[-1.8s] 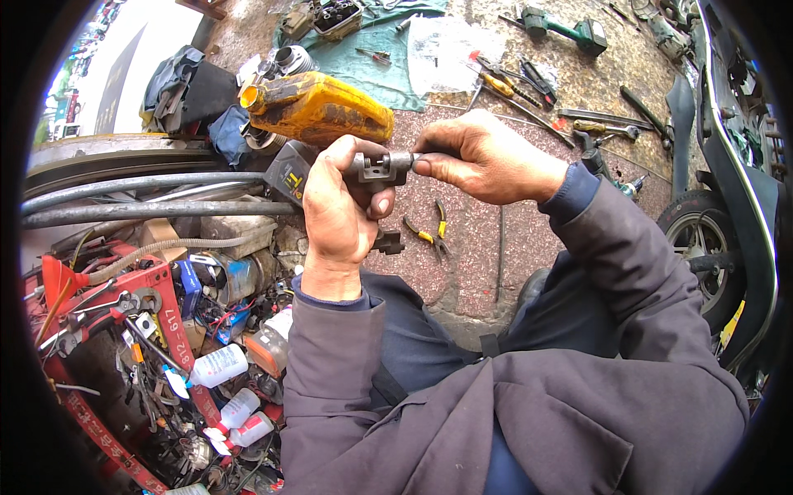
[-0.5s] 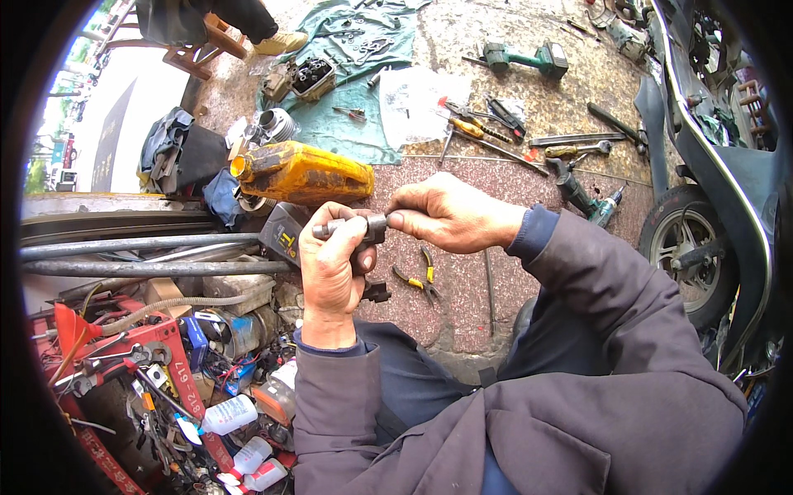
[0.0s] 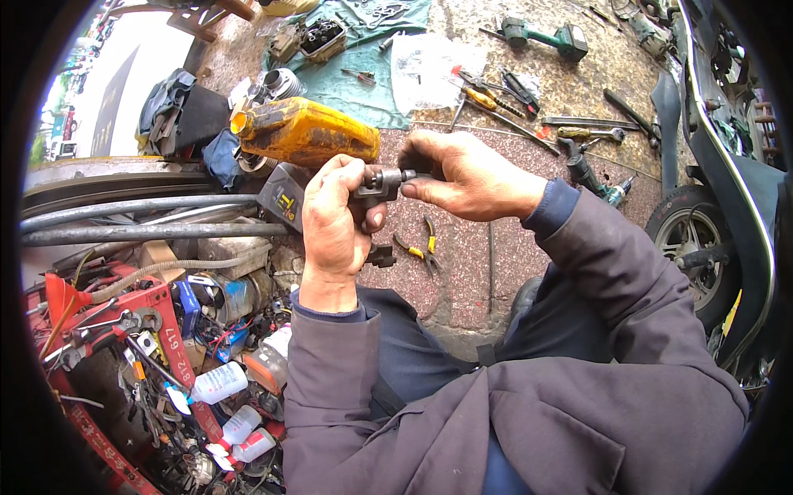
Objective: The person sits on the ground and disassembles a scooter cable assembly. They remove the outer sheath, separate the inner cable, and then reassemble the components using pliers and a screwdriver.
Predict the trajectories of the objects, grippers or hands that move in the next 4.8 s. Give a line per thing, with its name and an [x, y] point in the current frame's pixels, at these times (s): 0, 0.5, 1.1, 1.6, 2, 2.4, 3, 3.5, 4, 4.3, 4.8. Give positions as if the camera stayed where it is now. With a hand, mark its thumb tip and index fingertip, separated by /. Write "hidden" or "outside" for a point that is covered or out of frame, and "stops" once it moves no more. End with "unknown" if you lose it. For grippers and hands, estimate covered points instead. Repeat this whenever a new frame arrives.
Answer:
metal chain breaker tool: [378, 192] [381, 190] [383, 191] [380, 189] [372, 183] [356, 166] [334, 177] [327, 181] [336, 164] [331, 140] [359, 153]
dark timing chain loop: hidden hidden hidden hidden hidden [361, 6] [361, 6] [361, 6] outside outside [215, 23]
left hand: [346, 164]/[363, 174] [343, 158]/[367, 173] [344, 156]/[373, 173] [340, 157]/[370, 172] [336, 151]/[364, 166] [339, 138]/[355, 150] [316, 164]/[330, 167] [303, 179]/[316, 188] [311, 162]/[327, 172] [308, 139]/[323, 146] [341, 131]/[363, 114]
right hand: [408, 182]/[409, 170] [407, 183]/[415, 169] [419, 187]/[422, 169] [415, 190]/[410, 171] [406, 188]/[410, 175] [442, 111]/[449, 96] [417, 28]/[416, 24] [392, 25]/[385, 23] [383, 10]/[386, 8] outside outside

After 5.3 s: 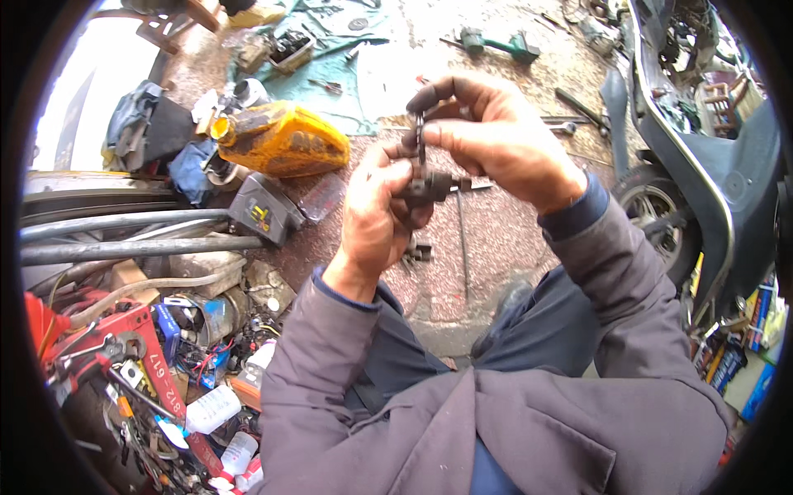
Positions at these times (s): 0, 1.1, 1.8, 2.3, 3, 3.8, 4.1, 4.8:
metal chain breaker tool: [424, 196] [454, 198] [469, 254] [464, 227] [457, 237] [453, 243] [453, 240] [467, 245]
dark timing chain loop: [420, 139] [505, 174] hidden hidden [514, 211] [510, 215] [513, 215] [527, 224]
left hand: [399, 162]/[417, 147] [461, 189]/[443, 164] [457, 185]/[456, 164] [472, 200]/[468, 184] [458, 210]/[456, 193] [460, 219]/[454, 199] [461, 217]/[456, 198] [470, 223]/[470, 205]
right hand: [424, 136]/[409, 109] [470, 136]/[461, 124] [441, 191]/[430, 178] [453, 183]/[445, 166] [424, 210]/[408, 177] [443, 198]/[425, 171] [468, 193]/[458, 187] [476, 197]/[468, 195]

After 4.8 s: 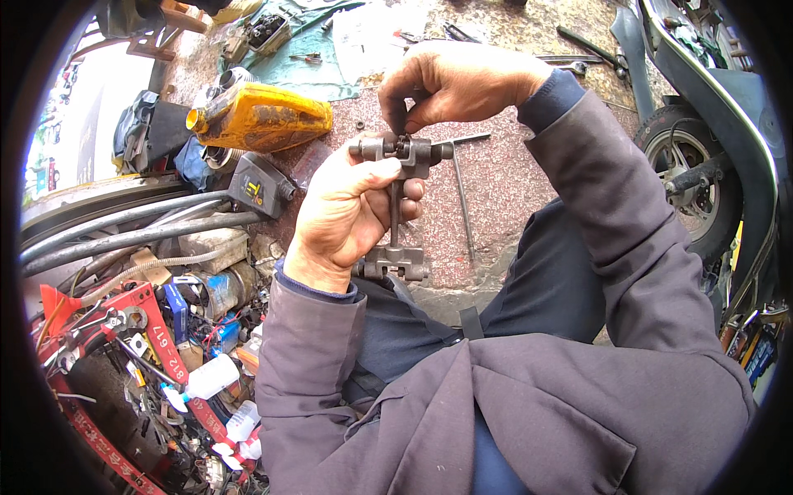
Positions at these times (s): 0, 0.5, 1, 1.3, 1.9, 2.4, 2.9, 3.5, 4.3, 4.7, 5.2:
metal chain breaker tool: [395, 192] [402, 196] [415, 202] [416, 205] [425, 206] [423, 207] [419, 205] [402, 186] [407, 188] [419, 197] [419, 195]
dark timing chain loop: [401, 144] [402, 142] hidden hidden hidden hidden hidden [397, 135] [401, 134] [423, 145] [424, 143]
left hand: [392, 164]/[398, 144] [404, 162]/[403, 135] [421, 164]/[421, 151] [421, 168]/[420, 149] [436, 168]/[432, 146] [435, 170]/[431, 152] [430, 166]/[426, 148] [373, 134]/[389, 138] [368, 130]/[397, 135] [392, 133]/[422, 143] [395, 131]/[427, 143]
right hand: [408, 134]/[395, 133] [380, 135]/[366, 124] [370, 149]/[370, 128] [373, 153]/[371, 132] [388, 167]/[384, 136] [389, 160]/[385, 139] [377, 159]/[374, 135] [425, 144]/[431, 150] [422, 144]/[415, 133] [415, 129]/[419, 139] [418, 125]/[422, 136]

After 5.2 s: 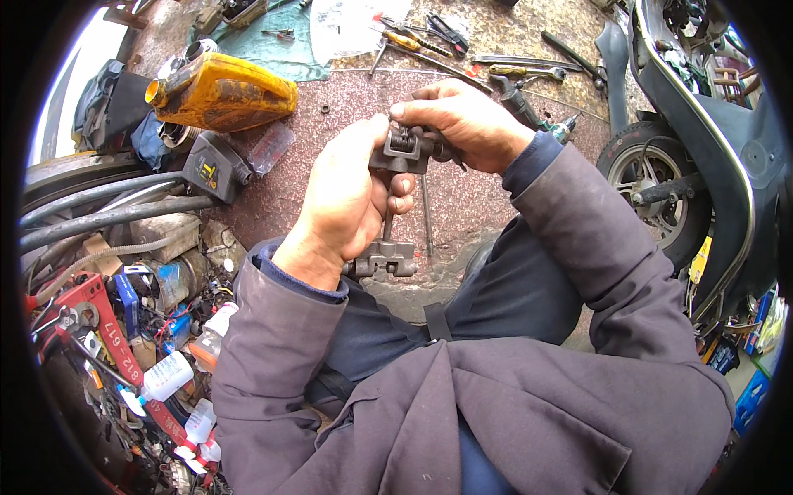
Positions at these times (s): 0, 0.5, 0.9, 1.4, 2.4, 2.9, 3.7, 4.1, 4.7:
metal chain breaker tool: [392, 191] [399, 215] [402, 214] [365, 170] [353, 138] [351, 137] [333, 137] [271, 160] [233, 159]
long steel hex bit: hidden hidden hidden hidden [418, 102] [409, 113] [422, 109] [367, 109] [313, 99]
dark timing chain loop: [400, 134] [388, 127] [378, 121] [364, 113] [343, 103] [339, 106] [360, 133] [325, 134] [272, 138]
T-handle socket wrench: [425, 200] [425, 200] [425, 200] [425, 200] [425, 200] [425, 200] [425, 200] [424, 182] [444, 176]
left hand: [372, 118]/[404, 134] [406, 162]/[416, 144] [421, 172]/[419, 147] [348, 128]/[354, 116] [327, 116]/[333, 108] [326, 119]/[324, 107] [307, 119]/[307, 108] [236, 154]/[239, 130] [201, 156]/[198, 135]
right hand: [395, 114]/[398, 126] [393, 139]/[386, 125] [388, 142]/[398, 122] [446, 94]/[407, 59] [417, 116]/[416, 103] [405, 117]/[408, 111] [437, 65]/[420, 73] [441, 142]/[423, 135] [461, 130]/[455, 116]

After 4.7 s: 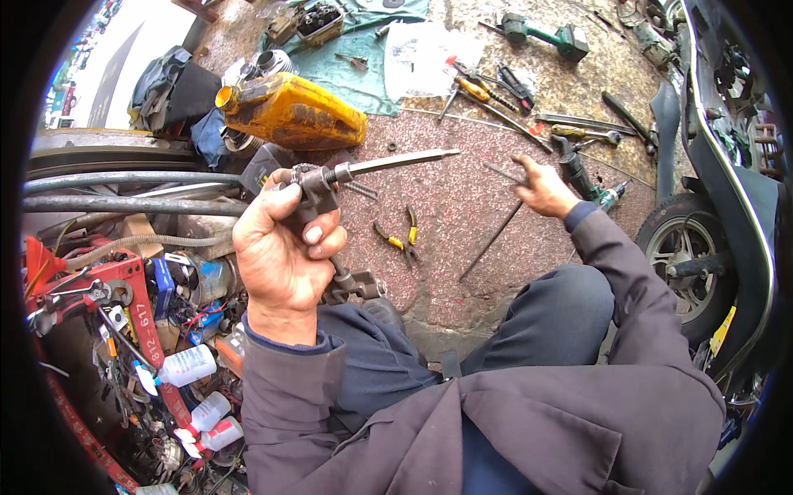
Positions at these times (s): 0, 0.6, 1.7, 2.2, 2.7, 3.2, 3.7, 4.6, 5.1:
metal chain breaker tool: [317, 202] [295, 194] [299, 203] [302, 205] [305, 206] [320, 203] [314, 210] [312, 198] [312, 192]
long steel hex bit: [403, 160] [379, 143] [391, 153] [396, 162] [399, 166] [401, 167] [400, 173] [386, 169] [386, 168]
dark timing chain loop: [358, 189] [329, 195] [343, 197] [340, 207] [359, 187] [354, 215] hidden hidden [376, 181]
T-handle socket wrench: [498, 233] [603, 135] [598, 146] [600, 151] [596, 154] [580, 150] [559, 159] [545, 161] [569, 147]
left hand: [285, 192]/[283, 170] [264, 184]/[275, 164] [269, 191]/[269, 170] [271, 192]/[272, 173] [271, 191]/[309, 169] [291, 189]/[290, 174] [281, 173]/[284, 199] [281, 161]/[284, 182] [284, 154]/[299, 170]
right hand: [519, 190]/[516, 174] [711, 162]/[692, 162] [722, 170]/[702, 171] [723, 176]/[704, 177] [719, 175]/[701, 177] [688, 147]/[677, 141] [637, 151]/[643, 154] [634, 165]/[623, 142] [680, 148]/[661, 140]

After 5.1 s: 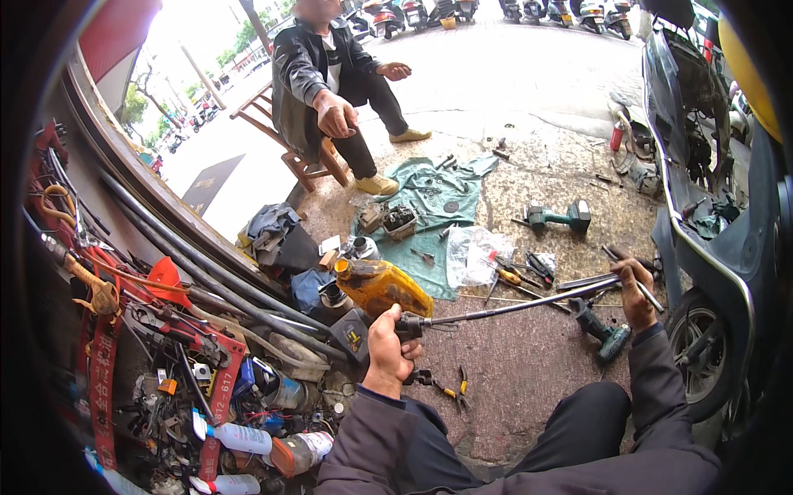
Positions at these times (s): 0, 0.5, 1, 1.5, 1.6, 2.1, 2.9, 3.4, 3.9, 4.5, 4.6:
dark timing chain loop: [444, 328] [437, 331] [429, 334] [431, 338] [429, 341] [423, 354] [424, 350] [430, 345] [435, 341] [432, 349] [435, 349]
T-handle socket wrench: [553, 298] [556, 306] [560, 307] [553, 311] [553, 308] [557, 307] [549, 319] [554, 304] [559, 307] [562, 314] [561, 305]
right hand: [625, 267]/[616, 268] [630, 264]/[622, 288] [630, 273]/[626, 288] [616, 277]/[616, 287] [620, 273]/[623, 275] [610, 283]/[626, 281] [594, 303]/[608, 286] [621, 285]/[614, 286] [639, 276]/[626, 292] [624, 278]/[622, 293] [626, 275]/[625, 283]

